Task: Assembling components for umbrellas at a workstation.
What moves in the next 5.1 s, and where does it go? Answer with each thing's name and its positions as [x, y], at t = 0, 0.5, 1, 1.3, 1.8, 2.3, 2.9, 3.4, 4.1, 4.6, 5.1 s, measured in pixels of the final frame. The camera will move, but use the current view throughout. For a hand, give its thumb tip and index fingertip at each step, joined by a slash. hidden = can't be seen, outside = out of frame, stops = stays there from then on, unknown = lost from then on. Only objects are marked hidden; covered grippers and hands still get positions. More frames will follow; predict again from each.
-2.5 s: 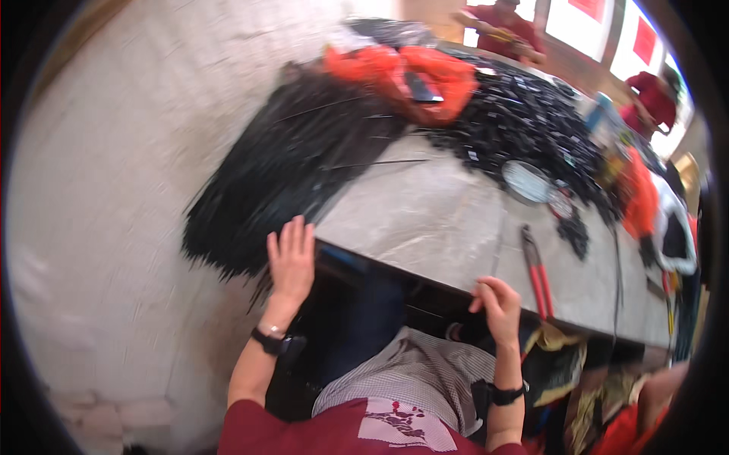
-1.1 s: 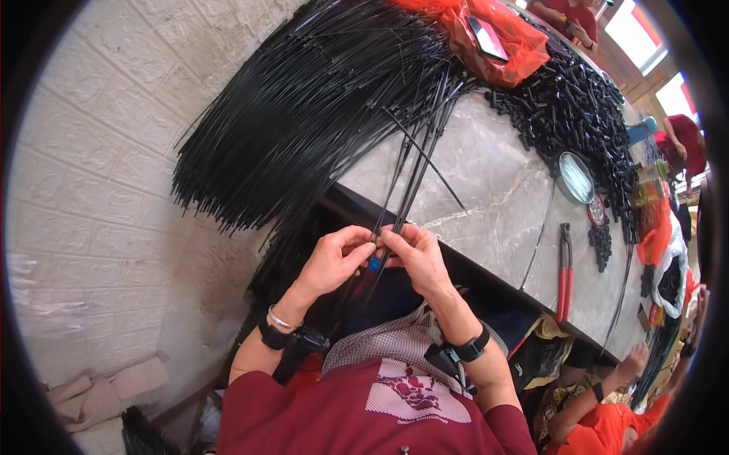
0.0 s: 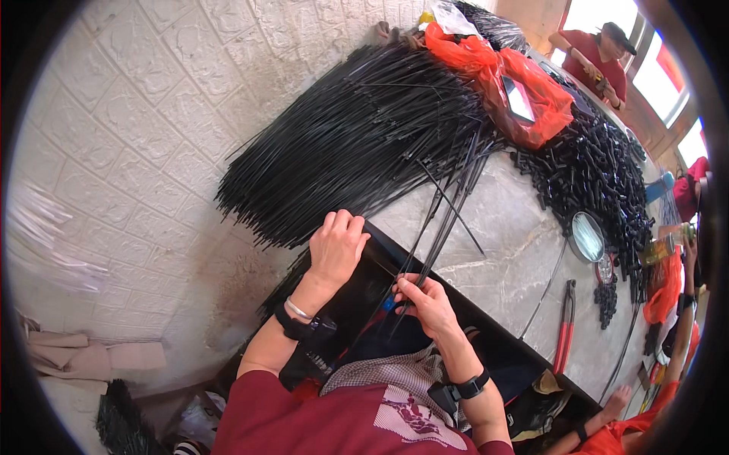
bundle of black umbrella ribs: [436, 233] [439, 232] [439, 231] [435, 230] [416, 213] [445, 232] [586, 244] [599, 227] [576, 247] [549, 220] [546, 217]
left hand: [367, 233]/[361, 223] [362, 220]/[362, 216] [362, 216]/[361, 217] [375, 227]/[374, 214] [371, 237]/[375, 226] [414, 200]/[407, 164] [445, 157]/[436, 110] [427, 133]/[432, 92] [569, 268]/[557, 259] [540, 249]/[535, 260] [545, 261]/[542, 273]
right hand: [402, 280]/[397, 281] [401, 280]/[396, 283] [401, 279]/[396, 282] [399, 278]/[395, 281] [369, 243]/[361, 247] [421, 242]/[409, 243] [574, 294]/[555, 276] [563, 274]/[538, 267] [540, 310]/[522, 303] [507, 312]/[486, 305] [510, 312]/[495, 298]

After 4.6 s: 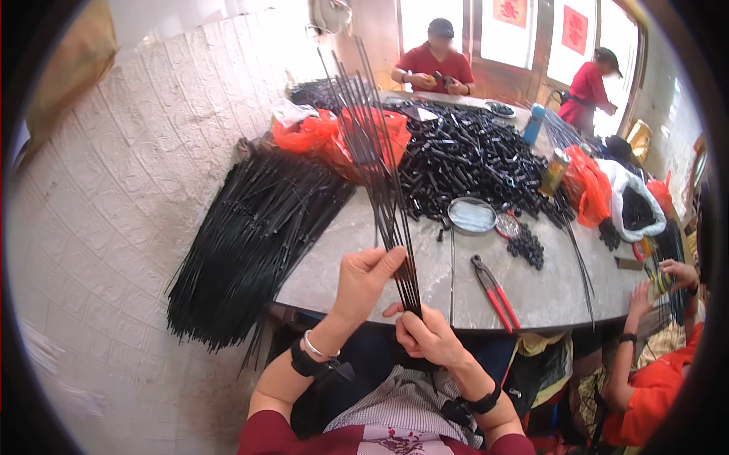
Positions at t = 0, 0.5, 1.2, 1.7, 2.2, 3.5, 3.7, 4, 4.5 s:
bundle of black umbrella ribs: [394, 227] [391, 227] [387, 246] [348, 284] [370, 251] [422, 228] [430, 240] [409, 263] [437, 272]
left hand: [397, 253]/[404, 262] [406, 258]/[414, 268] [400, 262]/[407, 268] [322, 246]/[334, 255] [376, 252]/[386, 261] [425, 225]/[439, 233] [391, 247]/[367, 206] [421, 270]/[408, 218] [455, 274]/[464, 253]
right hand: [404, 313]/[385, 317] [409, 311]/[393, 308] [417, 305]/[404, 309] [452, 286]/[439, 293] [408, 323]/[401, 320] [439, 298]/[425, 300] [453, 312]/[440, 314] [441, 347]/[428, 347] [442, 359]/[428, 356]

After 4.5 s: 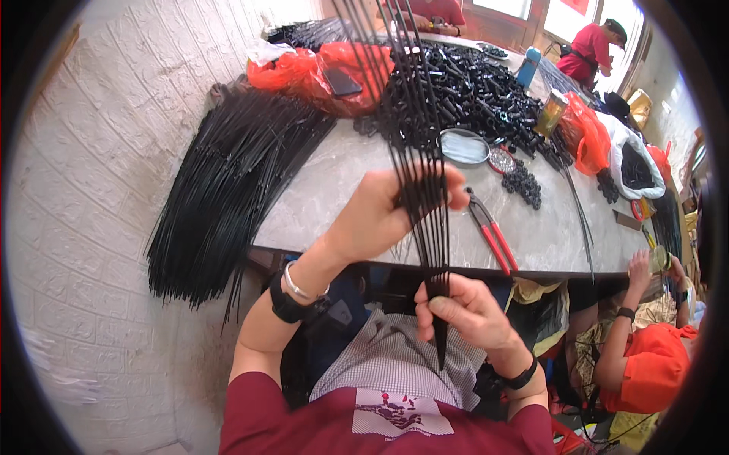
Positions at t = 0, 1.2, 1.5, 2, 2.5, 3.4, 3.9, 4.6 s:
bundle of black umbrella ribs: [424, 199] [394, 242] [395, 247] [399, 256] [405, 259] [402, 261] [397, 259] [395, 258]
left hand: [445, 200]/[454, 177] [398, 303]/[422, 259] [412, 284]/[428, 271] [409, 286]/[431, 280] [411, 285]/[432, 279] [402, 284]/[432, 276] [403, 278]/[431, 272] [404, 278]/[429, 270]
right hand: [433, 302]/[417, 298] [405, 298]/[396, 296] [398, 286]/[391, 282] [448, 264]/[444, 267] [387, 224]/[412, 207] [452, 228]/[442, 201] [462, 287]/[446, 266] [463, 291]/[448, 281]

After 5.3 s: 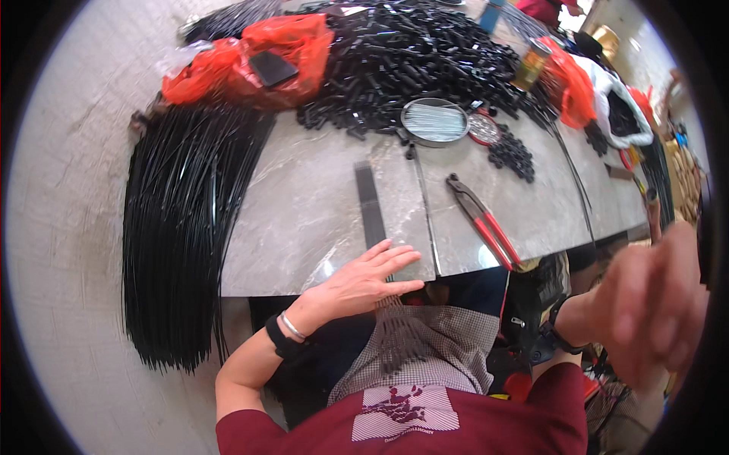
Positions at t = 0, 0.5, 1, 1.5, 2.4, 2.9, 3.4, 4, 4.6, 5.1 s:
bundle of black umbrella ribs: [379, 267] [364, 262] [368, 262] [372, 261] [365, 262] [371, 259] [369, 257] [367, 257] [371, 261] [381, 262]
left hand: [397, 294]/[423, 283] [378, 293]/[410, 283] unknown
right hand: [577, 266]/[572, 258] [649, 392]/[649, 390] [602, 414]/[602, 411] [608, 332]/[608, 328] [597, 360]/[599, 354] [603, 382]/[605, 378] [602, 353]/[604, 347] [593, 340]/[596, 332] [592, 350]/[595, 342] [565, 254]/[564, 238]

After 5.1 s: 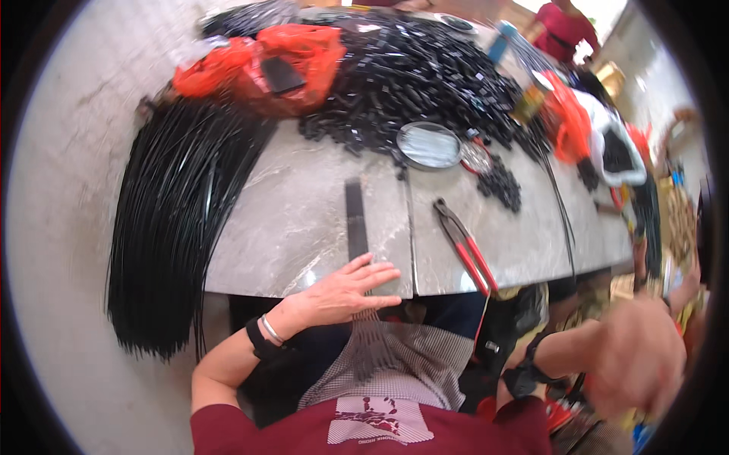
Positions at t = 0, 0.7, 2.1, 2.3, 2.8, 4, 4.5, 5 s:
bundle of black umbrella ribs: [360, 275] [363, 289] [360, 293] [363, 294] [365, 294] hidden [366, 293] [365, 294]
thin silver metal pin: hidden hidden hidden hidden hidden [367, 184] [380, 189] [385, 188]
right hand: [538, 282]/[537, 266] [373, 233]/[351, 221] [432, 148]/[434, 149] [412, 153]/[410, 150] [390, 185]/[387, 183] [384, 187]/[383, 186] [390, 176]/[386, 171] [408, 187]/[409, 187]

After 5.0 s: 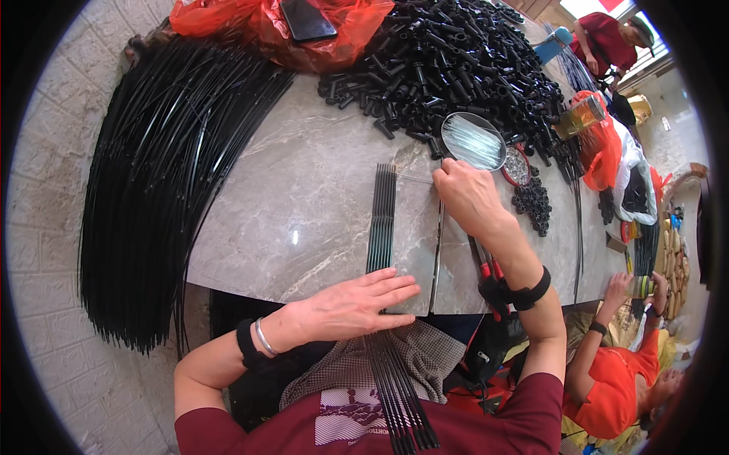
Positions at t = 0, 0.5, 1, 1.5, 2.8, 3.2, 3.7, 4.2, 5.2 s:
thin silver metal pin: [417, 179] [414, 177] [413, 175] [410, 175] [389, 172] stops
right hand: [444, 185]/[445, 184] [442, 185]/[441, 182] [438, 187]/[437, 184] [437, 178]/[433, 173] [420, 179]/[410, 173] [457, 155]/[455, 145] [478, 151]/[479, 152] [439, 177]/[436, 174] [431, 174]/[429, 174]

